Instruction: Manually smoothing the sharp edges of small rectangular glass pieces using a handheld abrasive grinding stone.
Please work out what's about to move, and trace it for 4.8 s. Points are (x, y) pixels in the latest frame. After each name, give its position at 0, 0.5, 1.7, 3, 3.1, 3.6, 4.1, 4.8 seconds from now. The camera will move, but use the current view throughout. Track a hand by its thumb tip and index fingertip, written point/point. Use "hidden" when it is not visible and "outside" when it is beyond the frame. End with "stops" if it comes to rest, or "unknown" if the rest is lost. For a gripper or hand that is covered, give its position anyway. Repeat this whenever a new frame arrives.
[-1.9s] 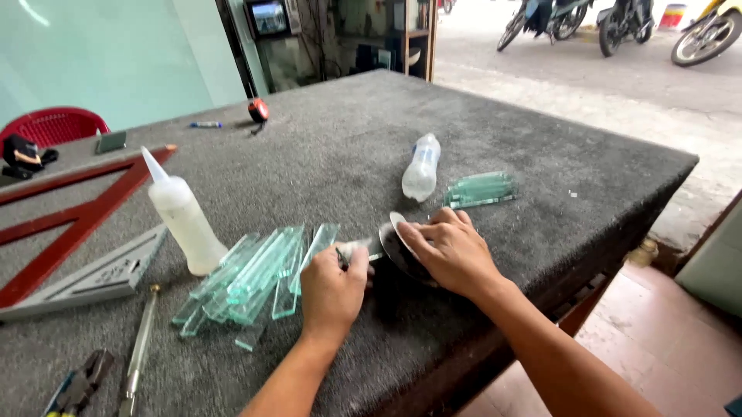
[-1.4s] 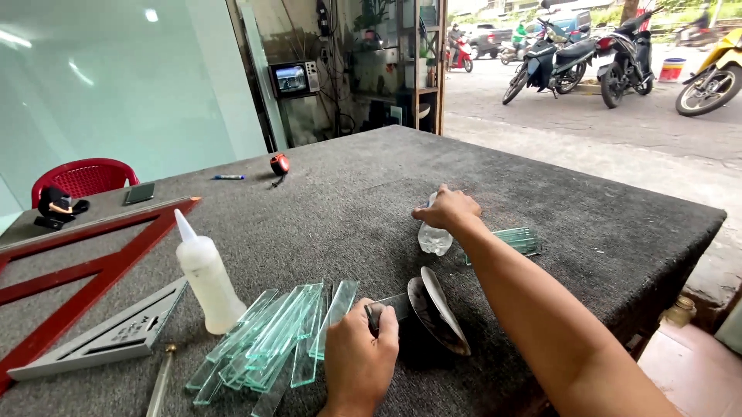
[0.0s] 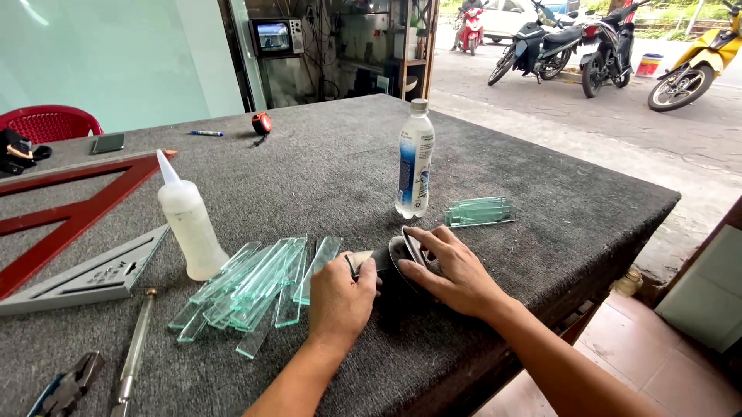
round gray abrasive discs: (409, 259) (414, 261) (372, 268) (404, 254) (405, 255) (414, 287) (419, 279) (431, 266)
small rectangular glass strip: (368, 262) (367, 257) hidden (373, 260) (372, 260) (372, 272) (384, 272) (390, 270)
left hand: (372, 259)/(372, 252) (366, 252)/(376, 265) (376, 267)/(381, 272) (372, 258)/(378, 263) (367, 255)/(377, 257) (386, 269)/(381, 269) (380, 279)/(384, 278) (375, 279)/(386, 275)
right hand: (403, 265)/(403, 230) (404, 253)/(411, 230) (384, 278)/(375, 226) (403, 246)/(406, 222) (401, 250)/(408, 226) (425, 285)/(397, 244) (428, 270)/(407, 246) (436, 258)/(421, 247)

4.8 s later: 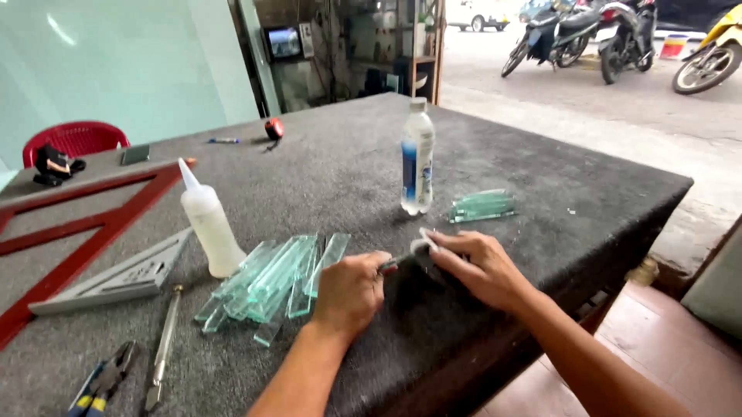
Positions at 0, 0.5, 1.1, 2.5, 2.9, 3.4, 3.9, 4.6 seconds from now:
round gray abrasive discs: (431, 257) (430, 257) (441, 259) (408, 281) (399, 284) (425, 238) (418, 238) (409, 272)
small rectangular glass strip: (395, 262) (394, 258) (394, 252) (390, 249) (386, 249) (388, 253) (377, 274) (387, 252)
left hand: (381, 270)/(392, 267) (389, 259)/(392, 267) (387, 257)/(387, 262) (376, 251)/(388, 256) (375, 252)/(383, 257) (380, 258)/(385, 260) (377, 256)/(385, 262) (372, 253)/(380, 259)
right hand: (436, 249)/(423, 240) (429, 250)/(422, 234) (435, 250)/(426, 235) (420, 312)/(396, 272) (417, 306)/(394, 265) (427, 242)/(423, 220) (419, 254)/(419, 232) (413, 304)/(397, 260)

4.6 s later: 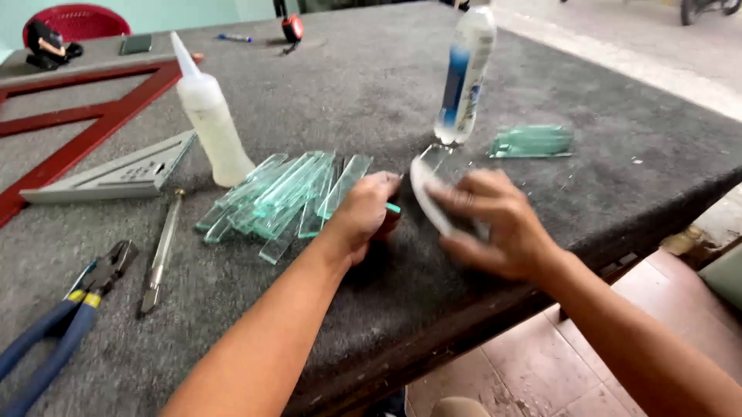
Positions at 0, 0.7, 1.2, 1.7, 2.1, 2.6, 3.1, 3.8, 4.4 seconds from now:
round gray abrasive discs: (441, 204) (464, 164) (502, 170) (440, 184) (435, 172) (443, 172) (460, 182) (437, 179) (444, 168)
small rectangular glass strip: (414, 180) (419, 186) (429, 185) (400, 176) (404, 183) (405, 190) (419, 183) (405, 190) (412, 182)
left hand: (397, 179)/(405, 186) (405, 184)/(412, 191) (426, 180)/(424, 179) (423, 176)/(422, 194) (420, 180)/(415, 198) (410, 187)/(406, 209) (409, 186)/(414, 197) (414, 186)/(410, 207) (409, 186)/(411, 202)
right hand: (440, 239)/(428, 189) (462, 175)/(466, 145) (517, 143)/(520, 127) (447, 214)/(440, 164) (447, 184)/(438, 148) (445, 185)/(447, 150) (452, 164)/(456, 153) (442, 191)/(438, 154) (441, 180)/(446, 154)

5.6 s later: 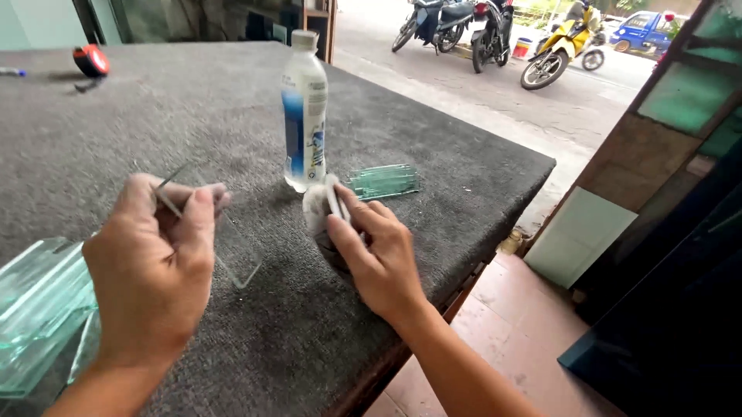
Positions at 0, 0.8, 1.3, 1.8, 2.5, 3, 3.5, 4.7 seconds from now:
round gray abrasive discs: (326, 220) (309, 224) (275, 236) (294, 227) (271, 232) (340, 214) (292, 238) (320, 215)
small rectangular glass strip: (210, 227) (251, 205) hidden hidden hidden (221, 240) (244, 233) (264, 251)
left hand: (200, 188)/(197, 207) (254, 222)/(256, 219) (282, 249)/(264, 251) (277, 252)/(274, 247) (266, 250)/(267, 254) (196, 200)/(246, 189) (256, 243)/(263, 237) (277, 252)/(288, 255)
right hand: (336, 218)/(338, 180) (328, 231)/(327, 180) (285, 260)/(292, 188) (308, 222)/(310, 181) (273, 252)/(282, 190) (350, 198)/(357, 165) (292, 275)/(294, 208) (320, 224)/(331, 176)

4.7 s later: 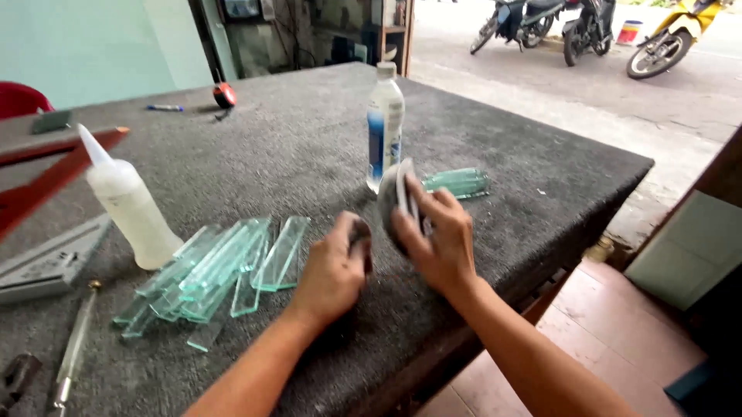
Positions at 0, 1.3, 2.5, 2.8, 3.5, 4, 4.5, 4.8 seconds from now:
round gray abrasive discs: (400, 208) (357, 259) (347, 275) (340, 289) (423, 218) (535, 200) stops
small rectangular glass strip: (357, 235) (284, 225) (276, 242) (266, 236) (227, 201) (298, 228) (281, 255) (281, 255)
left hand: (366, 236)/(374, 240) (269, 206)/(273, 208) (209, 193)/(258, 212) (215, 197)/(261, 214) (209, 165)/(223, 183) (311, 234)/(295, 218) (429, 207)/(405, 194) (436, 201)/(419, 197)
right hand: (399, 215)/(409, 177) (364, 296)/(349, 249) (362, 314)/(343, 254) (357, 333)/(326, 277) (426, 219)/(425, 188) (552, 182)/(543, 208) (557, 187)/(538, 178) (563, 185)/(552, 170)

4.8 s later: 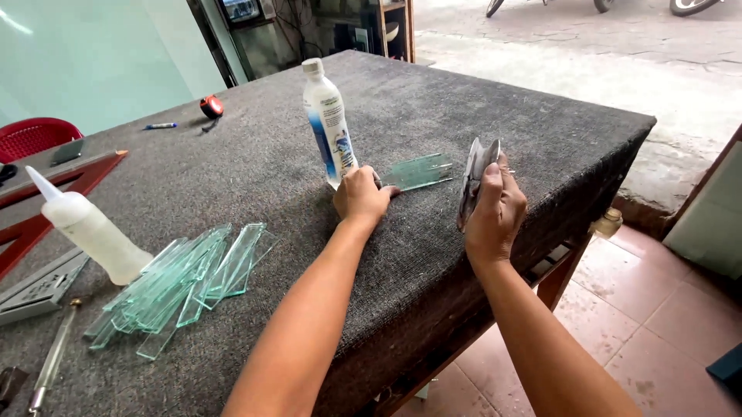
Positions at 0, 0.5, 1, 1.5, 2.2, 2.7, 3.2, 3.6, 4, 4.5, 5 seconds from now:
round gray abrasive discs: (478, 181) (471, 183) (336, 225) (297, 248) (322, 223) (315, 226) (307, 226) (339, 226) (367, 225) (331, 244) (329, 271)
small rectangular glass strip: (415, 177) (354, 209) (303, 234) (275, 246) (287, 246) (284, 240) (284, 245) (300, 238) (315, 234) (304, 240) (304, 244)
left hand: (395, 191)/(378, 189) (335, 209)/(326, 219) (295, 236)/(294, 241) (298, 237)/(292, 254) (294, 242)/(290, 249) (292, 242)/(289, 247) (295, 245)/(290, 253) (293, 243)/(291, 249) (291, 239)/(292, 243) (307, 241)/(309, 245) (310, 244)/(314, 248)
right hand: (496, 166)/(498, 148) (480, 167)/(486, 148) (341, 217)/(341, 178) (293, 247)/(294, 208) (319, 223)/(325, 200) (316, 230)/(319, 203) (311, 235)/(312, 205) (323, 213)/(337, 194) (357, 196)/(359, 219) (320, 237)/(324, 215) (316, 263)/(315, 237)

